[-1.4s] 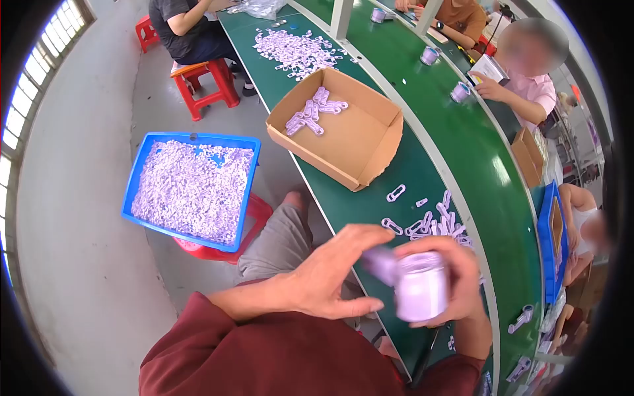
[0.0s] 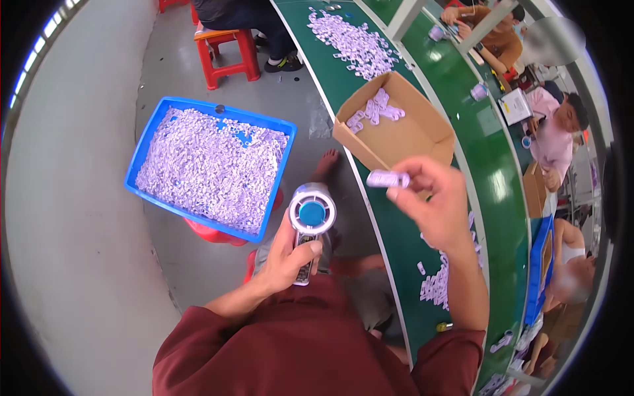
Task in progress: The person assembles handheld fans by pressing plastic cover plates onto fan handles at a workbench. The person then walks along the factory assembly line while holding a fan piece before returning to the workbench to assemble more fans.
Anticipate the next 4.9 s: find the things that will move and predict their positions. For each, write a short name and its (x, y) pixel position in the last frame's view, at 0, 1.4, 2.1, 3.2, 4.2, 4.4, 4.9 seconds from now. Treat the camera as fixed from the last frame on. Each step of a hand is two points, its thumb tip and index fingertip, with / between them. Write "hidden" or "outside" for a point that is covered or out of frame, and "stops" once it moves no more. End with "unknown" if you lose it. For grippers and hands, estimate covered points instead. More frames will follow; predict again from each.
lilac handheld fan: (310, 228) (379, 254) (371, 251) (382, 254) (381, 264) (382, 264) (394, 271)
lilac plastic cover plate: (387, 179) (376, 275) (368, 271) (375, 272) (368, 282) (367, 282) (370, 290)
left hand: (318, 245)/(316, 207) (366, 268)/(356, 221) (353, 282)/(348, 224) (360, 283)/(359, 228) (354, 287)/(357, 238) (357, 288)/(360, 239) (366, 301)/(371, 244)
right hand: (395, 192)/(396, 176) (378, 279)/(379, 263) (368, 277)/(372, 263) (378, 276)/(379, 268) (372, 284)/(377, 280) (372, 281)/(375, 281) (381, 297)/(372, 257)

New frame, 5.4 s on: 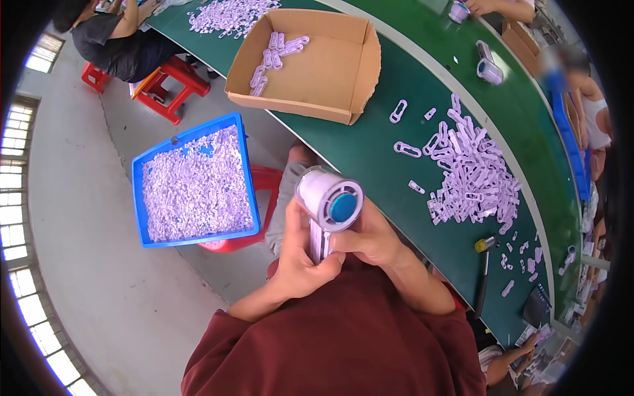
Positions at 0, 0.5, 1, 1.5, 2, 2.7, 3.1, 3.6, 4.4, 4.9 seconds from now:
lilac handheld fan: (326, 214) (321, 216) (327, 216) (340, 219) (454, 182) (535, 202) (558, 210) stops
lilac handheld fan: (488, 65) (488, 65) (488, 65) (488, 65) (488, 65) (488, 65) (491, 91) (52, 300) (317, 229) (287, 212)
left hand: (338, 252)/(314, 189) (332, 240)/(317, 190) (343, 255)/(323, 197) (348, 257)/(339, 207) (421, 234)/(406, 152) (380, 165)/(382, 156) (380, 167)/(380, 159) (368, 181)/(370, 162) (310, 271)/(322, 233) (286, 249)/(295, 202)
right hand: (331, 238)/(314, 193) (337, 223)/(315, 196) (335, 237)/(322, 194) (348, 255)/(353, 212) (444, 217)/(456, 156) (546, 124)/(557, 123) (513, 103)/(524, 97) (445, 210)/(455, 137) (282, 75)/(284, 67) (266, 89)/(257, 81)

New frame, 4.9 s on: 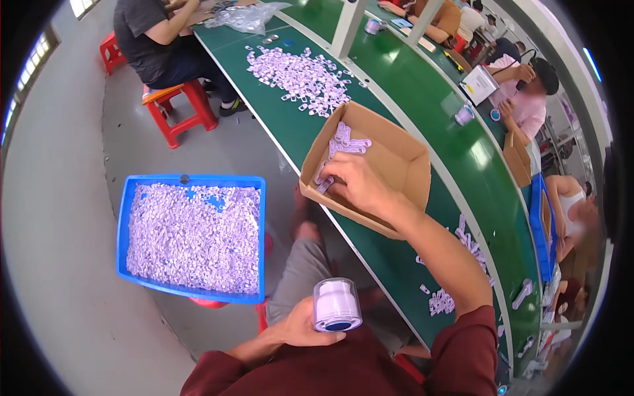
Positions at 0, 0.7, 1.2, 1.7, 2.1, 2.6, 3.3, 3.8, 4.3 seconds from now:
lilac handheld fan: (335, 306) (373, 287) (394, 346) (404, 331) (403, 321) (403, 320) (404, 321) (408, 328) (409, 334)
lilac plastic cover plate: (325, 184) (438, 246) (401, 356) (404, 343) (409, 341) (410, 341) (408, 339) (404, 348) hidden
left hand: (339, 338)/(350, 302) (376, 331)/(390, 293) (391, 360)/(392, 318) (392, 354)/(395, 316) (397, 351)/(398, 312) (395, 347)/(401, 314) (400, 343)/(406, 318) (397, 353)/(406, 320) (397, 356)/(406, 327)
right hand: (332, 186)/(326, 176) (442, 253)/(449, 235) (398, 363)/(407, 348) (405, 348)/(412, 335) (411, 345)/(416, 331) (413, 343)/(414, 332) (410, 340)/(413, 333) (419, 349)/(420, 322) (413, 355)/(416, 322)

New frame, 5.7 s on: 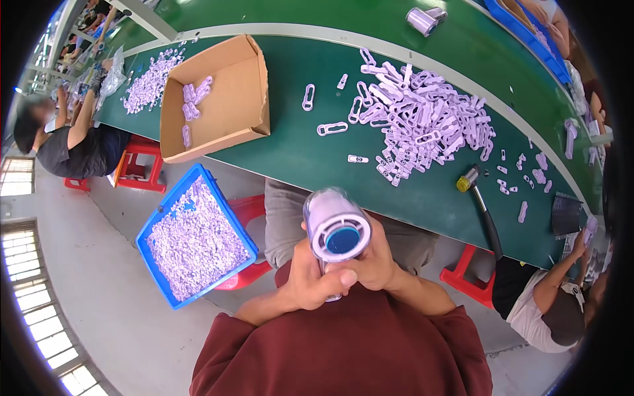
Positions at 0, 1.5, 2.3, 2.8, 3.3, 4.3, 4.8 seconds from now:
lilac handheld fan: (336, 240) (328, 229) (329, 228) (299, 131) (402, 15) (481, 34) (481, 34)
lilac handheld fan: (425, 20) (425, 20) (425, 20) (425, 20) (425, 20) (562, 50) (394, 247)
lilac plastic cover plate: hidden (331, 253) (335, 247) (330, 168) hidden hidden hidden
left hand: (351, 271)/(353, 237) (299, 248)/(350, 229) (349, 252)/(357, 220) (367, 186)/(343, 137) (428, 41)/(414, 30) (508, 62)/(500, 29) (358, 238)/(312, 186)
right hand: (328, 264)/(320, 213) (330, 252)/(326, 211) (344, 269)/(340, 213) (328, 235)/(329, 226) (309, 227)/(306, 221) (298, 228)/(288, 224) (309, 224)/(299, 218)

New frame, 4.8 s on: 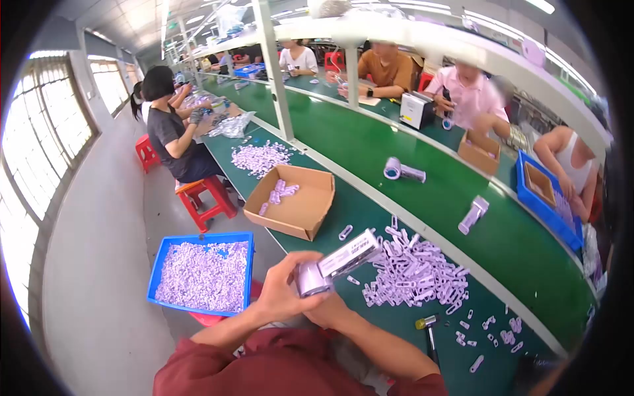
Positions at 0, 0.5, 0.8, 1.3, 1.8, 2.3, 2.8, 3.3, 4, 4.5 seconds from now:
lilac handheld fan: (332, 267) (334, 276) (328, 276) (293, 306) (269, 271) (238, 283) (242, 292) (243, 289) (255, 293) (276, 298)
lilac plastic cover plate: (263, 209) (263, 209) (263, 209) (263, 209) (263, 209) (263, 209) (257, 240) (249, 285) (264, 305) (277, 305)
left hand: (325, 297)/(318, 258) (322, 301)/(315, 268) (316, 295)/(306, 264) (267, 318)/(259, 286) (235, 276)/(243, 262) (221, 277)/(226, 266) (229, 285)/(229, 273) (230, 283)/(239, 277) (264, 303)/(258, 287) (269, 311)/(266, 280)
right hand: (301, 300)/(298, 294) (296, 302)/(296, 289) (300, 299)/(299, 285) (317, 263)/(298, 271) (246, 287)/(255, 262) (262, 201)/(270, 200) (268, 204)/(277, 201) (246, 288)/(251, 283) (268, 306)/(264, 301) (276, 306)/(277, 299)

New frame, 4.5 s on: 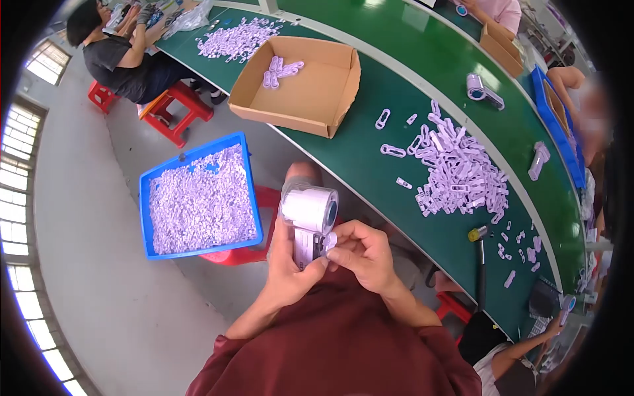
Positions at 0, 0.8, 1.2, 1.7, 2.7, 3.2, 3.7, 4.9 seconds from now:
lilac handheld fan: (308, 222) (320, 232) (318, 236) (314, 232) (318, 250) (318, 248) (321, 249) (378, 201)
lilac plastic cover plate: (329, 244) (332, 253) (328, 257) (326, 252) (318, 277) (319, 273) (320, 269) (369, 224)
left hand: (320, 257)/(304, 209) (326, 265)/(299, 208) (322, 267)/(290, 209) (319, 265)/(287, 206) (328, 285)/(318, 229) (330, 285)/(322, 227) (326, 273)/(330, 231) (371, 232)/(362, 186)
right hand: (333, 250)/(329, 238) (334, 255)/(335, 246) (330, 259)/(330, 251) (327, 255)/(328, 246) (321, 274)/(303, 234) (326, 263)/(312, 235) (339, 256)/(316, 233) (468, 267)/(461, 258)

